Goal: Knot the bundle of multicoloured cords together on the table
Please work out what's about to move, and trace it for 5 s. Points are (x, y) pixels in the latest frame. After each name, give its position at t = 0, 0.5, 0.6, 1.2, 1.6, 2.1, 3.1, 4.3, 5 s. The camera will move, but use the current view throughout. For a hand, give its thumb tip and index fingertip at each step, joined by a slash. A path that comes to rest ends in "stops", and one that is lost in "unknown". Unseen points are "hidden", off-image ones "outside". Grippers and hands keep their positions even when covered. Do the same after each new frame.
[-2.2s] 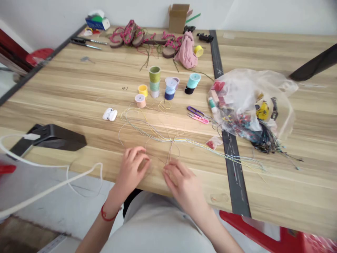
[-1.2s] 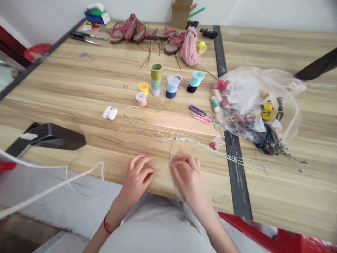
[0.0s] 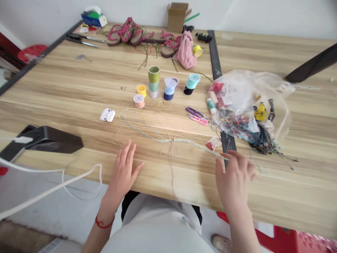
left hand: (143, 163)/(139, 145) (158, 161)/(155, 143) (160, 163)/(158, 145) (170, 164)/(170, 148) (171, 162)/(171, 148) (171, 163)/(172, 147) (168, 157)/(171, 144) (168, 144)/(167, 145) (171, 147)/(170, 141)
right hand: (216, 160)/(215, 155) (184, 163)/(190, 146) (183, 163)/(186, 146) (176, 162)/(175, 147) (176, 162)/(175, 149) (176, 161)/(171, 151) (183, 158)/(179, 150) (178, 145)/(176, 146) (178, 148)/(176, 147)

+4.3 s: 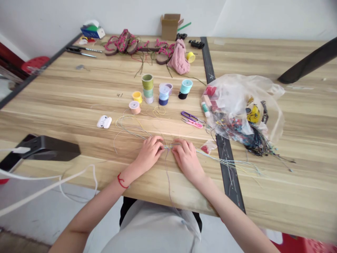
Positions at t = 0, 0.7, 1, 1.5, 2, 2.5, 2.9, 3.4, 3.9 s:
left hand: (163, 148)/(163, 149) (166, 152)/(166, 146) (168, 159)/(172, 144) (169, 160)/(172, 142) (165, 151)/(165, 150) (165, 149)/(163, 150) (165, 150)/(163, 151) (155, 153)/(153, 153) (136, 162)/(134, 165)
right hand: (173, 150)/(172, 150) (173, 153)/(172, 152) (173, 159)/(167, 152) (174, 158)/(169, 151) (174, 152)/(172, 153) (175, 152)/(174, 153) (176, 152)/(175, 154) (180, 155)/(180, 155) (194, 167)/(194, 169)

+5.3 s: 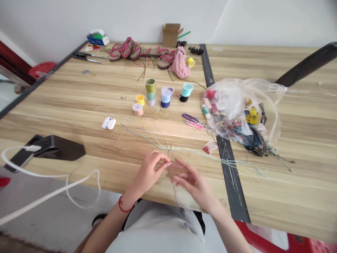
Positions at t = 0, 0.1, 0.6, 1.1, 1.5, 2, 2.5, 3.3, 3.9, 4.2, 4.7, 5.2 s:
left hand: (168, 162)/(168, 163) (168, 162)/(167, 163) (161, 162)/(161, 163) (156, 161)/(157, 163) (159, 161)/(161, 161) (183, 182)/(182, 165) (193, 179)/(193, 164) (187, 168)/(189, 150) (185, 178)/(187, 189) (169, 174)/(168, 184) (170, 180)/(169, 187) (175, 181)/(168, 179)
right hand: (177, 176)/(175, 160) (176, 176)/(173, 164) (192, 168)/(190, 166) (180, 166)/(181, 166) (193, 172)/(194, 171) (203, 162)/(202, 165) (200, 161)/(200, 160) (183, 177)/(180, 175) (190, 171)/(188, 162) (190, 169)/(188, 165) (176, 180)/(171, 175) (192, 171)/(188, 169)

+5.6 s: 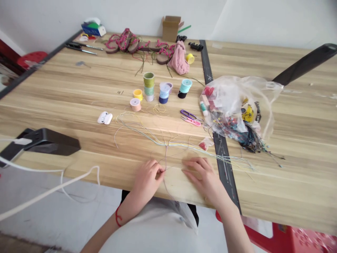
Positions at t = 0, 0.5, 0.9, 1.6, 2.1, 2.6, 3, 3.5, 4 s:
left hand: (162, 172)/(162, 175) (160, 170)/(160, 174) (164, 173)/(162, 173) (159, 171)/(159, 174) (159, 159)/(161, 159) (157, 153)/(157, 155) (132, 143)/(132, 145) (151, 153)/(151, 153) (141, 146)/(141, 148)
right hand: (186, 170)/(183, 165) (180, 166)/(178, 167) (188, 169)/(188, 170) (176, 166)/(175, 169) (192, 154)/(187, 153) (190, 150)/(188, 150) (200, 153)/(198, 154) (178, 157)/(176, 157) (188, 151)/(187, 151)

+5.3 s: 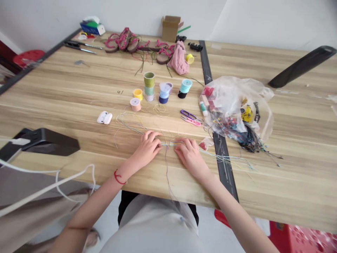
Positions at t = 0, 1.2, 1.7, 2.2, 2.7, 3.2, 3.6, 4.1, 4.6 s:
left hand: (160, 147)/(159, 148) (163, 148)/(164, 149) (162, 147)/(163, 147) (162, 146)/(162, 147) (161, 147)/(162, 148) (161, 147)/(162, 148) (164, 163)/(172, 151) (163, 166)/(174, 157) (163, 167)/(174, 156)
right hand: (177, 149)/(175, 151) (172, 148)/(172, 148) (168, 149)/(168, 148) (169, 147)/(169, 147) (168, 148)/(168, 148) (169, 148)/(169, 149) (175, 154)/(169, 149) (182, 159)/(176, 153) (187, 164)/(188, 164)

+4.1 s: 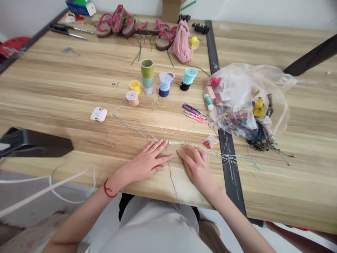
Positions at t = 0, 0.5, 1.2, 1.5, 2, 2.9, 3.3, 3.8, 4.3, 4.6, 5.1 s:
left hand: (163, 166)/(175, 157) (164, 167)/(175, 156) (145, 170)/(147, 159) (136, 175)/(148, 166) (162, 171)/(161, 156) (133, 163)/(133, 170) (126, 162)/(125, 168) (138, 155)/(135, 154) (132, 156)/(131, 152) (136, 167)/(139, 162) (153, 190)/(155, 173)
right hand: (184, 159)/(177, 152) (189, 164)/(190, 164) (192, 166)/(191, 158) (202, 166)/(199, 167) (178, 168)/(176, 162) (183, 158)/(180, 158) (181, 161)/(180, 160) (151, 189)/(145, 185) (158, 186)/(150, 185) (171, 171)/(169, 164) (172, 166)/(171, 167)

